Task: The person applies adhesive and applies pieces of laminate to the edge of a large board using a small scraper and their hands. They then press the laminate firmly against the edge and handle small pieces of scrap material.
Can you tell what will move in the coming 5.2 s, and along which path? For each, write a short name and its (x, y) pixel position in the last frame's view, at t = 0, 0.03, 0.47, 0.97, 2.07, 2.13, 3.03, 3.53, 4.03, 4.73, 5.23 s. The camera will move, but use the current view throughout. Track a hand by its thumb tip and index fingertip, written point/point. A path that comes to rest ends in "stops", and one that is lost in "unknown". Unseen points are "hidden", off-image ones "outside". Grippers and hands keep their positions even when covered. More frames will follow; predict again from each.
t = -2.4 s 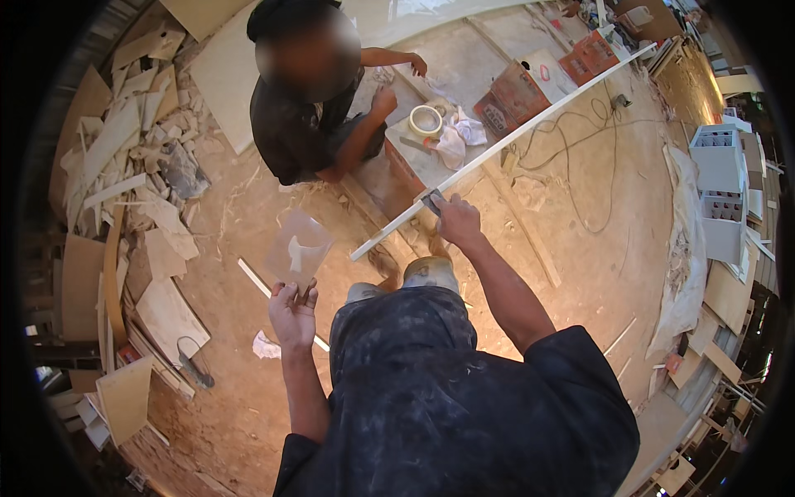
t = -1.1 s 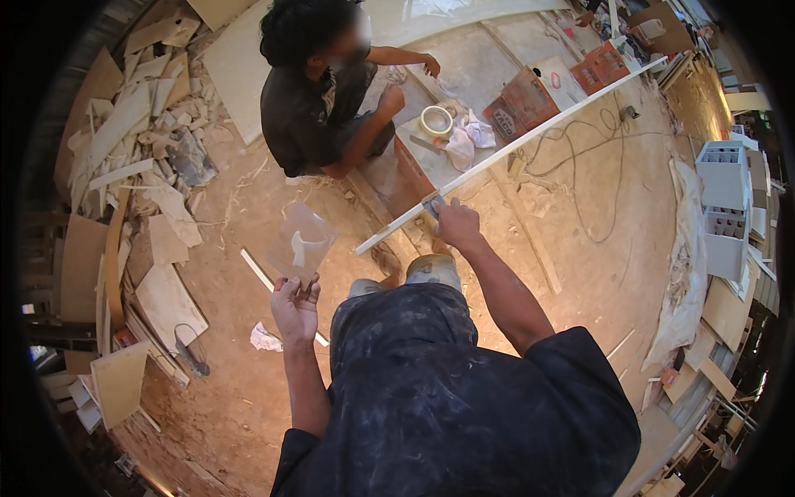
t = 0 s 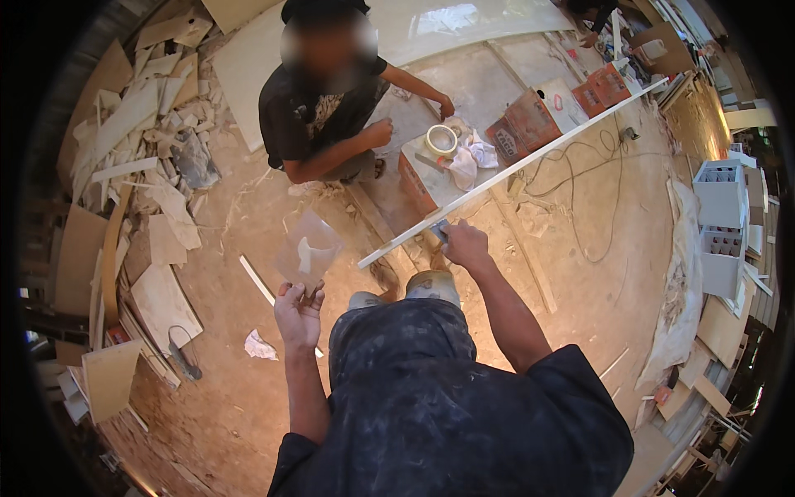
small metal scraper: (441, 230) (440, 228) (437, 227) (411, 243) (457, 239) (455, 248) (397, 253) (396, 255) (403, 255) (403, 249) (399, 250)
translucent square sheet with blob of adhesive: (308, 250) (307, 249) (320, 246) (360, 229) (441, 193) (436, 194) (296, 232) (295, 236) (296, 239) stops
left hand: (299, 286)/(298, 277) (299, 287)/(298, 277) (307, 281)/(307, 270) (344, 260)/(347, 248) (419, 220)/(421, 210) (412, 219)/(412, 209) (279, 258)/(283, 247) (276, 262)/(282, 251) (278, 265)/(282, 254) stops
right hand: (447, 243)/(445, 229) (447, 244)/(445, 229) (443, 246)/(443, 232) (429, 266)/(419, 239) (466, 262)/(462, 244) (468, 268)/(463, 253) (403, 275)/(398, 252) (405, 274)/(399, 253) (410, 272)/(407, 250) (413, 266)/(408, 245) (409, 267)/(402, 248)

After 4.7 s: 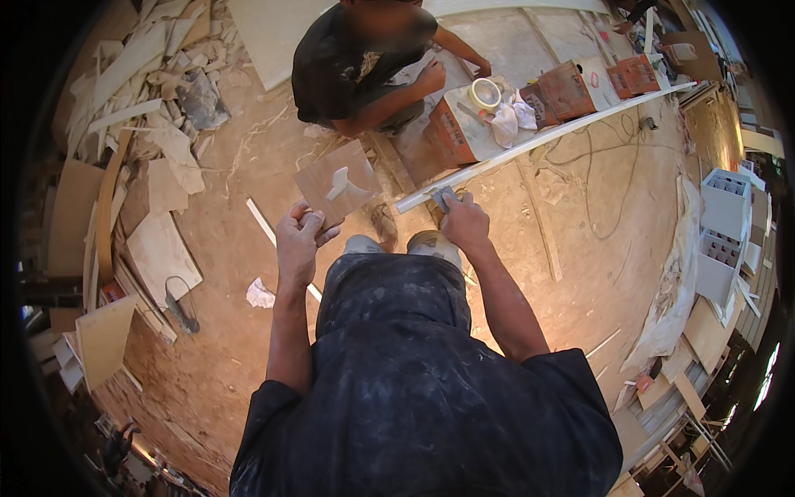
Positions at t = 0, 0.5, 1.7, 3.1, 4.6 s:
small metal scraper: (442, 199) (438, 199) (444, 196) (438, 198) (445, 226)
translucent square sheet with blob of adhesive: (338, 183) (342, 181) (342, 182) (349, 185) (406, 218)
left hand: (317, 211)/(319, 200) (320, 209)/(322, 198) (321, 210)/(324, 198) (327, 211)/(329, 198) (407, 252)/(398, 238)
right hand: (451, 218)/(447, 196) (447, 218)/(441, 197) (450, 216)/(447, 192) (442, 220)/(442, 202) (472, 236)/(445, 217)

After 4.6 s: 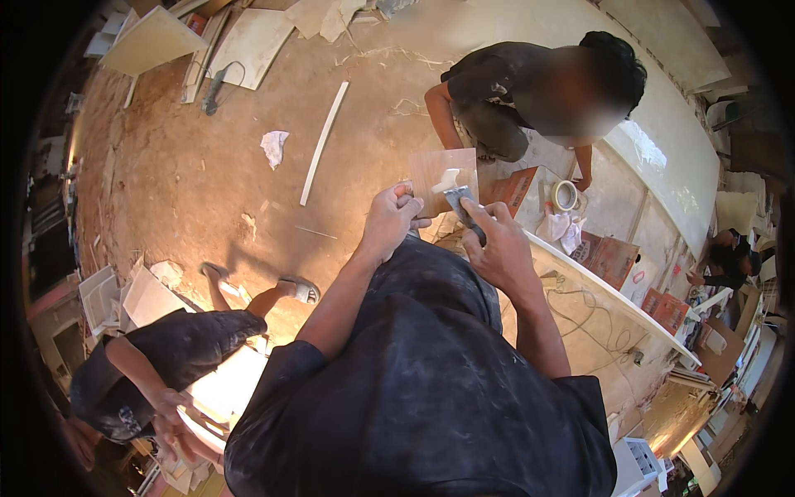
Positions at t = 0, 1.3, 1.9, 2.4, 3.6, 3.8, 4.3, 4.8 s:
small metal scraper: (463, 209) (560, 220) (509, 251) (476, 227) (453, 216) (442, 205) (505, 242) (541, 253)
translucent square sheet with blob of adhesive: (443, 181) (462, 145) (440, 118) (418, 107) (405, 109) (409, 110) (410, 115) (425, 129)
left hand: (419, 199)/(423, 188) (444, 170)/(435, 155) (420, 144)/(420, 126) (397, 128)/(400, 112) (383, 129)/(387, 115) (383, 129)/(386, 116) (389, 134)/(392, 117) (404, 150)/(405, 132)
right hand: (471, 234)/(469, 203) (568, 244)/(557, 203) (494, 258)/(520, 246) (464, 239)/(485, 226) (437, 231)/(459, 214) (424, 218)/(443, 204) (493, 248)/(515, 242) (528, 261)/(545, 249)

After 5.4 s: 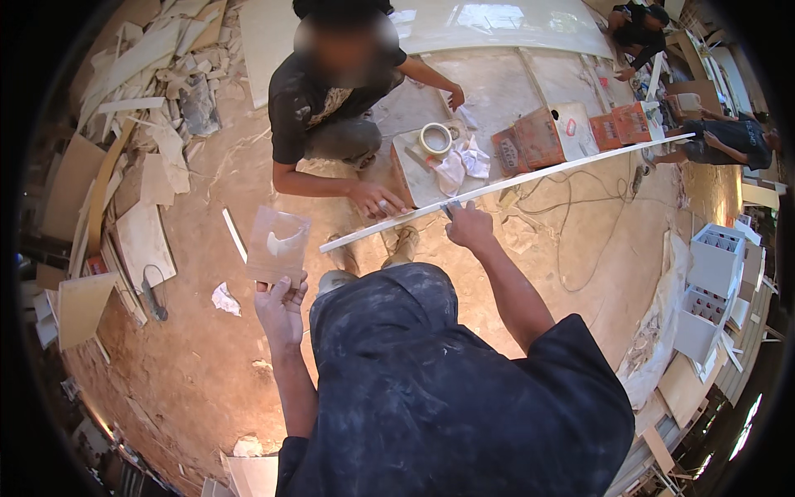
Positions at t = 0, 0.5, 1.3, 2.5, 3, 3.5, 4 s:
small metal scraper: (451, 209) (449, 203) (443, 199) (472, 205) (479, 206) (514, 189) (515, 192)
translucent square sheet with blob of adhesive: (278, 246) (285, 246) (286, 269) (322, 238) (321, 239) (317, 237) (328, 241)
left hand: (286, 278)/(275, 264) (296, 277)/(283, 264) (300, 302)/(285, 289) (330, 273)/(315, 259) (329, 274)/(315, 259) (326, 275)/(311, 257) (343, 277)/(327, 260)
right hand: (450, 226)/(453, 210) (451, 220)/(455, 205) (455, 191)/(444, 195) (475, 226)/(472, 201) (479, 222)/(477, 205) (513, 206)/(515, 187) (519, 207)/(516, 194)

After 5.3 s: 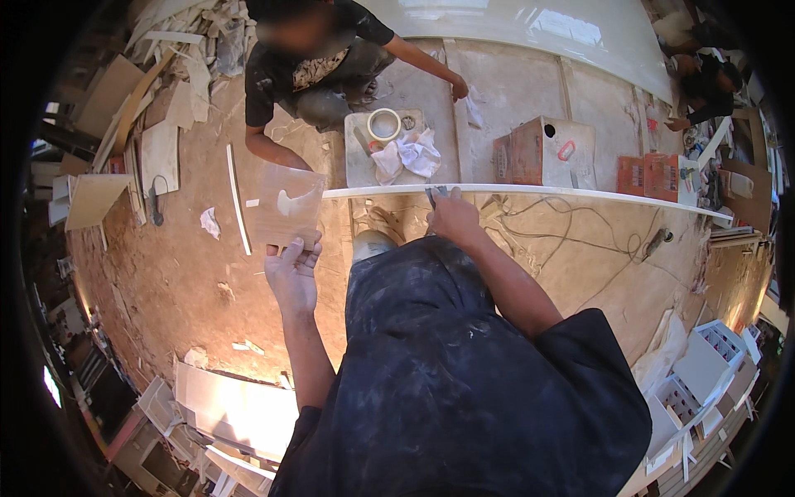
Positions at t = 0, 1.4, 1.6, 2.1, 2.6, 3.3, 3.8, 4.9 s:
small metal scraper: (437, 196) (439, 205) (440, 200) (431, 178) (480, 177) (449, 182) (437, 198) (368, 180)
translucent square sheet with blob of adhesive: (289, 205) (278, 168) (271, 172) (268, 205) (286, 203) (300, 156) (304, 140) (360, 156)
left hand: (298, 238)/(286, 222) (278, 196)/(274, 183) (275, 203)/(269, 189) (278, 238)/(266, 222) (298, 234)/(286, 220) (298, 188)/(294, 173) (297, 171)/(298, 155) (348, 187)/(352, 166)
right hand: (435, 213)/(437, 192) (434, 220)/(442, 199) (442, 212)/(445, 191) (448, 170)/(433, 173) (492, 174)/(482, 172) (451, 186)/(453, 183) (432, 211)/(444, 193) (370, 198)/(378, 180)

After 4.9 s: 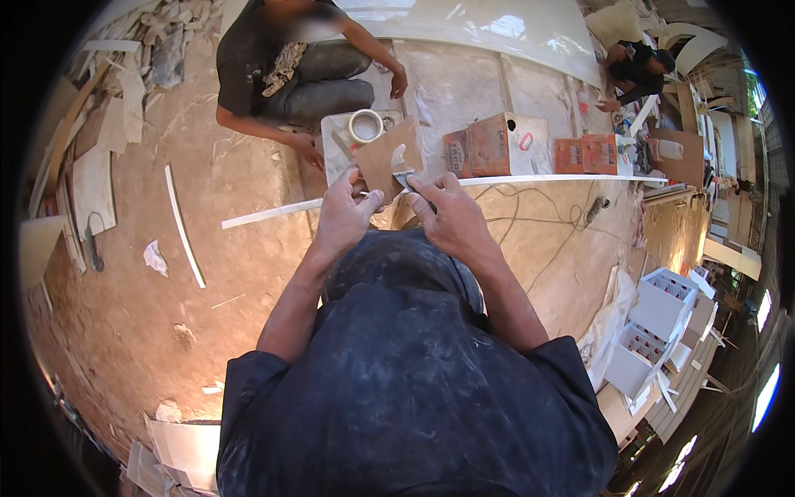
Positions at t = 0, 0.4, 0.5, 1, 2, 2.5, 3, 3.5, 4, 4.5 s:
small metal scraper: (406, 183) (453, 190) (448, 190) (435, 193) (416, 177) (448, 176) (478, 177) (479, 187) (538, 187) (534, 188)
translucent square sheet with blob of adhesive: (390, 159) (371, 161) (370, 165) (377, 173) (347, 186) (345, 199) (354, 169) (339, 143) (355, 152) (406, 140)
left hand: (380, 191)/(377, 170) (362, 190)/(358, 175) (360, 194)/(356, 179) (365, 203)/(360, 187) (341, 227)/(329, 211) (348, 237)/(330, 223) (350, 205)/(339, 191) (330, 182)/(321, 169) (348, 186)/(334, 172) (401, 173)/(387, 160)
right hand: (413, 201)/(414, 182) (454, 198)/(456, 188) (448, 196)/(452, 183) (432, 202)/(436, 187) (426, 176)/(412, 177) (460, 173)/(448, 174) (480, 184)/(481, 169) (478, 197)/(486, 181) (531, 196)/(538, 184) (532, 197)/(532, 184)

